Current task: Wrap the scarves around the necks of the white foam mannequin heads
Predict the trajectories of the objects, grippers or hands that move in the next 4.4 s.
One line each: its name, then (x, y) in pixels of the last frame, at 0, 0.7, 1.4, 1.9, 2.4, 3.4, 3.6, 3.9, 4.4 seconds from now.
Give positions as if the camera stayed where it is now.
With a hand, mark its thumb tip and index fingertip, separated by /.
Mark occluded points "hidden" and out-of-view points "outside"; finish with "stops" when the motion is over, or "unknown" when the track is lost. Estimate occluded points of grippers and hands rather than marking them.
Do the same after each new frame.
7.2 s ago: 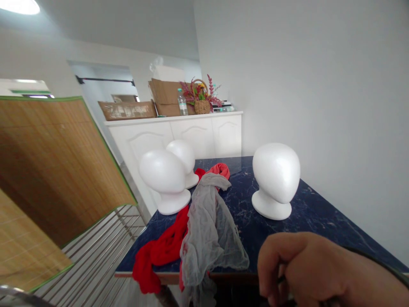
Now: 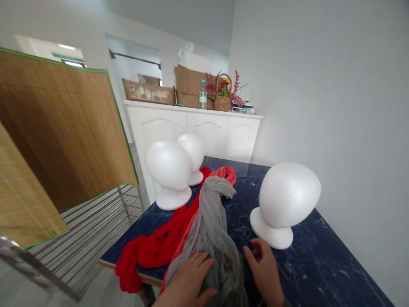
white foam mannequin head: (286, 202) (287, 202) (120, 213) (122, 218) (128, 211) (201, 206) (214, 205) (241, 203) (259, 205)
gray sheer scarf: (213, 235) (214, 247) (212, 238) (212, 238) (212, 254) (300, 254) (315, 258) (328, 266) (354, 281)
red scarf: (160, 243) (160, 243) (186, 222) (183, 228) (186, 240) stops
left hand: (208, 295)/(216, 262) (192, 295)/(200, 270) (184, 294)/(188, 267) outside/(169, 292) (122, 271)/(95, 252) unknown
right hand: (249, 252)/(253, 246) (268, 226)/(286, 218) (122, 279)/(141, 226) (133, 280)/(156, 225) (215, 249)/(228, 230) (311, 227)/(304, 225) (324, 235)/(323, 235) unknown

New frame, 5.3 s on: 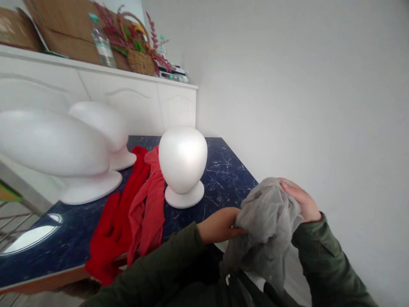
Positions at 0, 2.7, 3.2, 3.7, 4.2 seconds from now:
gray sheer scarf: (265, 226) (212, 175) (218, 177) (224, 170) (214, 185)
left hand: (248, 235)/(250, 226) (136, 182)/(134, 191) (160, 176)/(160, 176) (127, 142)/(128, 141) (140, 193)/(155, 197)
right hand: (278, 185)/(267, 185) (222, 200)/(221, 185) unknown

